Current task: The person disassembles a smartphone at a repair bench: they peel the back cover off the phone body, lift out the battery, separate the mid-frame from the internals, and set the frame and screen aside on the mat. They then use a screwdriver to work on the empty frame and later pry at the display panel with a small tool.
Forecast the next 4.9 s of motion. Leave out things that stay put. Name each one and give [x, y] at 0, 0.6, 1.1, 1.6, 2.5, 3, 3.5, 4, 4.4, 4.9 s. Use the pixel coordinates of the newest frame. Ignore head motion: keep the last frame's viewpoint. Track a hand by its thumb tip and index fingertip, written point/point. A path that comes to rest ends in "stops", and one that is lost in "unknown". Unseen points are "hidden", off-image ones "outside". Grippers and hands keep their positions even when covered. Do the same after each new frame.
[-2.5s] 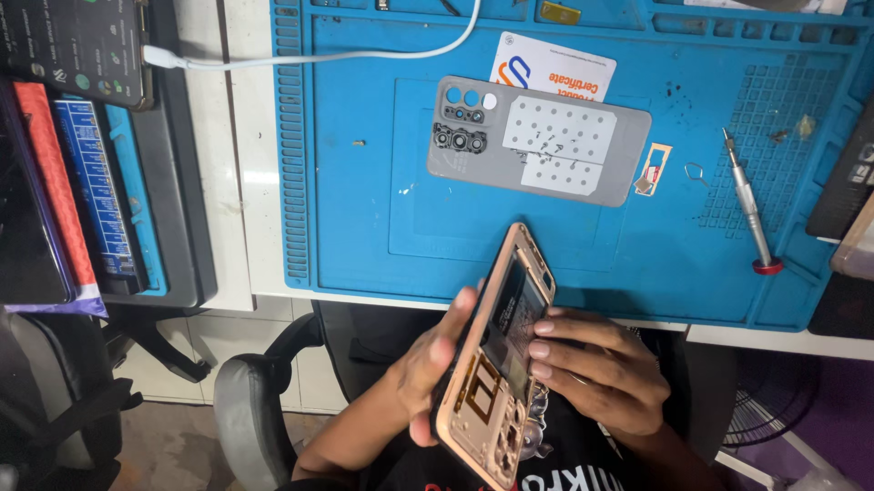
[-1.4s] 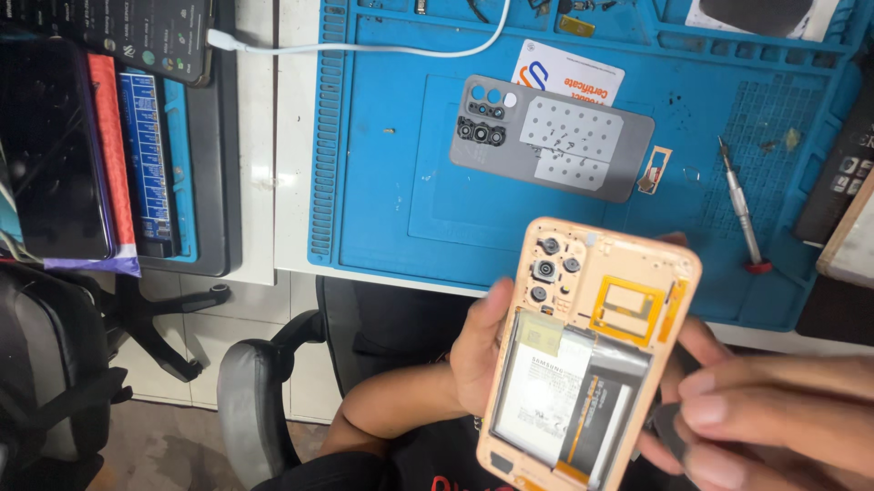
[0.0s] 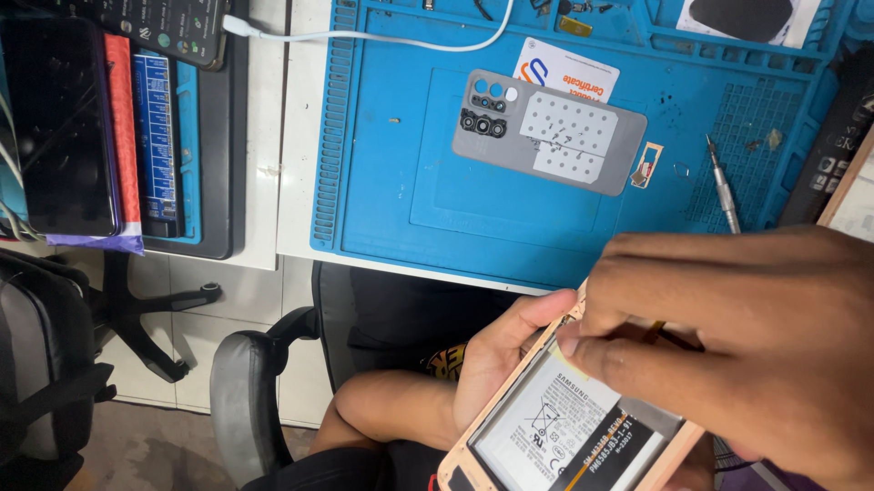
smartphone body with battery and circuit board: [580, 409] [582, 401] [573, 385] [573, 387] [591, 389] [596, 381] [594, 365] stops
peach phone mid-frame: [583, 402] [584, 397] [575, 381] [576, 382] [594, 383] [599, 376] [595, 358] stops
thin metal pry pick: hidden hidden hidden [577, 318] hidden hidden [567, 305] [572, 300] stops
left hand: [565, 295]/[623, 324] [569, 288]/[619, 319] [560, 282]/[635, 331] [563, 274]/[627, 308] [562, 281]/[623, 294] [553, 268]/[642, 311] [548, 267]/[657, 346] [556, 263]/[662, 318] [560, 265]/[665, 333] [557, 263]/[660, 330]
right hand: [606, 390]/[583, 341] [615, 389]/[592, 337] [630, 408]/[574, 328] [609, 391]/[578, 340] [603, 377]/[572, 330] [609, 370]/[588, 331] [603, 354]/[582, 312] [603, 339]/[595, 311] [606, 344]/[596, 307] [609, 350]/[597, 313]

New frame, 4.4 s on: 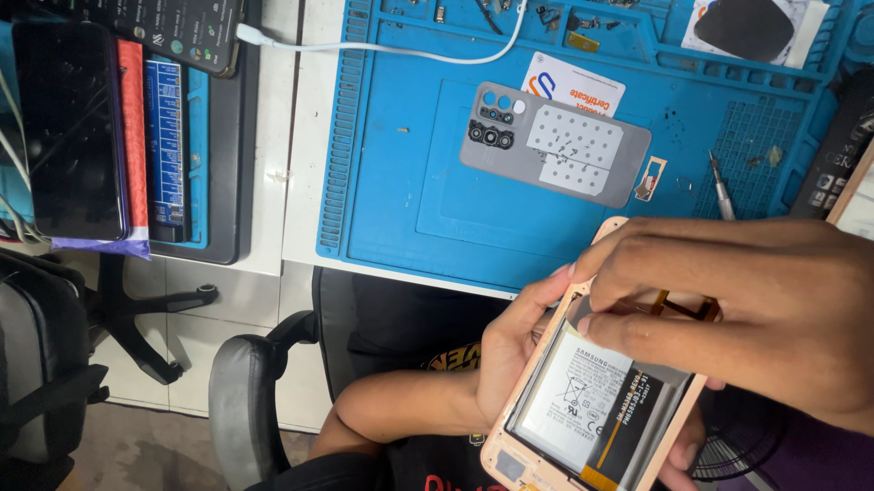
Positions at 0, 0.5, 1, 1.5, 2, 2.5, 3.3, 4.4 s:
smartphone body with battery and circuit board: [601, 372] [601, 372] [600, 373] [597, 369] [595, 374] [605, 372] [611, 377] [589, 394]
peach phone mid-frame: [602, 367] [603, 367] [602, 368] [598, 364] [596, 369] [606, 367] [612, 373] [592, 389]
thin metal pry pick: [579, 312] [578, 312] [577, 312] [608, 279] [598, 279] hidden hidden [580, 326]
left hand: [565, 276]/[669, 346] [562, 274]/[664, 343] [556, 277]/[660, 356] [548, 283]/[672, 345] [549, 278]/[672, 348] [536, 273]/[667, 389] [540, 298]/[657, 357] [550, 284]/[618, 313]
right hand: [614, 358]/[603, 320] [617, 363]/[604, 327] [632, 361]/[598, 319] [650, 343]/[626, 298] [651, 334]/[614, 279] [654, 371]/[616, 297] [650, 369]/[657, 318] [643, 382]/[594, 341]

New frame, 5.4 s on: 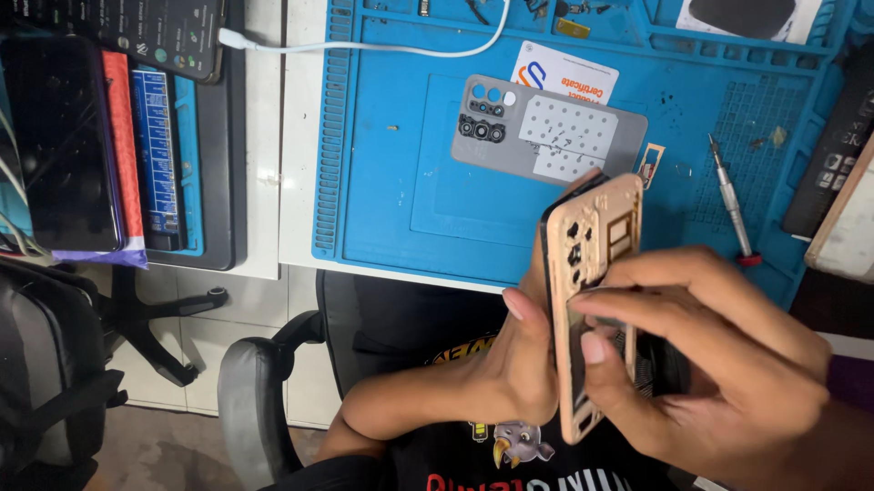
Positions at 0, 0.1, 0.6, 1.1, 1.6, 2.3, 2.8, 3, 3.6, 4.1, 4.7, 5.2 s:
smartphone body with battery and circuit board: [584, 303] [575, 290] [554, 248] [540, 225] [545, 233] [539, 229] [544, 233] [545, 233] [541, 232] [542, 235] [534, 249] [529, 270]
peach phone mid-frame: [595, 300] [588, 290] [566, 256] [556, 232] [563, 229] [556, 229] [563, 229] [564, 229] [560, 232] [561, 233] [542, 248] [532, 266]
thin metal pry pick: [601, 322] [605, 315] [600, 312] [594, 289] [605, 296] [593, 277] [600, 286] [600, 288] [600, 294] [601, 289] [611, 248] [629, 279]
left hand: [528, 296]/[599, 216] [546, 296]/[566, 179] [593, 300]/[516, 169] [545, 267]/[494, 163] [572, 278]/[530, 185] [565, 288]/[526, 183] [579, 295]/[538, 192] [578, 297]/[537, 194] [571, 283]/[530, 185] [572, 289]/[527, 187] [483, 275]/[483, 164] [440, 280]/[451, 154]
right hand: [596, 326]/[594, 288] [586, 326]/[597, 287] [577, 306]/[594, 283] [570, 287]/[586, 261] [576, 290]/[592, 266] [573, 286]/[590, 263] [579, 295]/[599, 274] [572, 292]/[595, 274] [576, 303]/[598, 273] [587, 303]/[604, 280] [531, 333]/[616, 233] [523, 350]/[640, 276]

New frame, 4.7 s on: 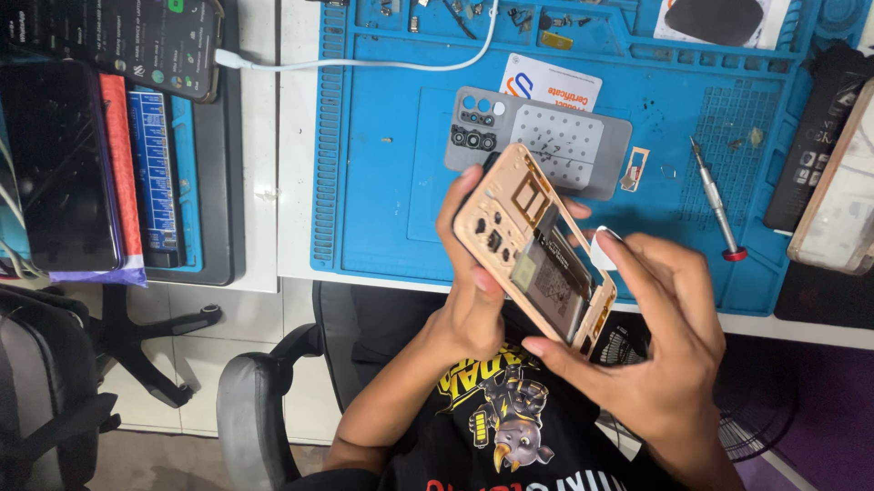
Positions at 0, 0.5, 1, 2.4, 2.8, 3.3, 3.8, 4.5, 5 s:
smartphone body with battery and circuit board: [530, 252] [526, 272] [521, 288] [520, 286] [522, 290] [528, 306] [524, 308] [527, 306] [533, 296]
peach phone mid-frame: [537, 251] [529, 268] [526, 291] [525, 286] [527, 287] [554, 297] [550, 294] [548, 288] [551, 279]
thin metal pry pick: [604, 248] [622, 278] [619, 344] [650, 328] [639, 306] [641, 283] [627, 277] stops
left hand: [482, 279]/[477, 172] [440, 285]/[446, 163] [418, 205]/[566, 197] [418, 251]/[554, 205] [441, 312]/[496, 191] [532, 382]/[442, 269] [556, 392]/[453, 284] [569, 390]/[464, 262] [597, 351]/[467, 241]
right hand: [530, 334]/[607, 234] [523, 351]/[632, 274] [513, 371]/[637, 334] [558, 378]/[663, 319] [538, 376]/[652, 294] [649, 381]/[661, 268] [658, 373]/[642, 263] [653, 366]/[638, 262] [655, 364]/[636, 260]

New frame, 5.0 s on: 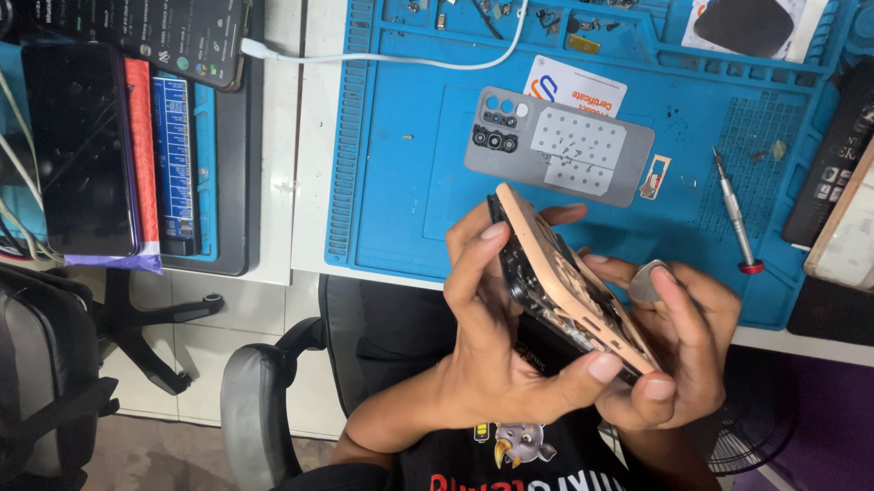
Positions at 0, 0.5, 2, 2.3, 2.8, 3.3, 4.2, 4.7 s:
smartphone body with battery and circuit board: [557, 300] [554, 292] [501, 239] [505, 239] [497, 246] [520, 257] [584, 307] [595, 288]
peach phone mid-frame: [574, 284] [593, 279] [647, 253] [633, 257] [715, 192] [706, 130] [653, 96] [653, 96]
thin metal pry pick: [647, 282] [654, 285] hidden hidden hidden hidden hidden [638, 362]
small peach side-button strip: hidden [548, 307] [463, 210] [467, 214] [459, 218] [478, 220] [545, 301] [566, 344]
left hand: [618, 359]/[494, 243] [593, 376]/[487, 215] [447, 244]/[505, 186] [449, 243]/[503, 196] [439, 243]/[514, 178] [449, 246]/[554, 199] [525, 333]/[603, 264] [551, 356]/[576, 250]
right hand: [677, 374]/[658, 268] [686, 374]/[675, 273] [701, 275]/[594, 249] [731, 314]/[635, 251] [805, 230]/[740, 210] [808, 128]/[765, 122] [644, 325]/[631, 316] [579, 337]/[606, 312]

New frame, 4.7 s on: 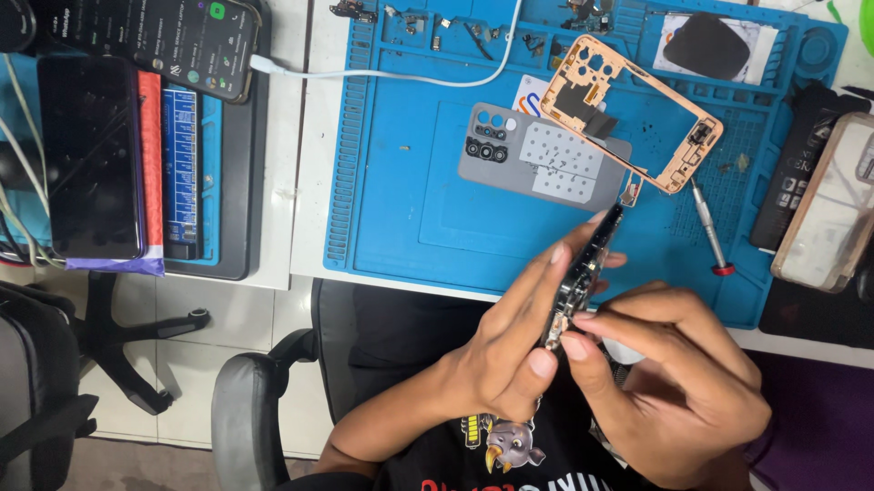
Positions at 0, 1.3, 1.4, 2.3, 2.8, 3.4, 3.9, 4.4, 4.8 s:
smartphone body with battery and circuit board: [580, 280] [523, 264] [484, 257] [443, 232] stops
thin metal pry pick: [621, 349] [735, 180] [744, 166] hidden hidden [705, 49] [664, 73] [648, 70] [653, 51]
small peach side-button strip: [556, 331] [677, 217] [675, 200] [665, 95] [660, 45] [648, 32] [617, 56] hidden hidden
left hand: [543, 345]/[563, 246] [482, 283]/[529, 205] [444, 261]/[492, 191] [404, 237]/[444, 173] [407, 235]/[446, 171] stops
right hand: [567, 329]/[591, 304] [675, 223]/[671, 231] [703, 152]/[711, 155] [666, 80]/[678, 77] [683, 48]/[693, 52] [668, 44]/[673, 47] [632, 60]/[631, 56] [625, 60]/[625, 64] [623, 56]/[628, 52]

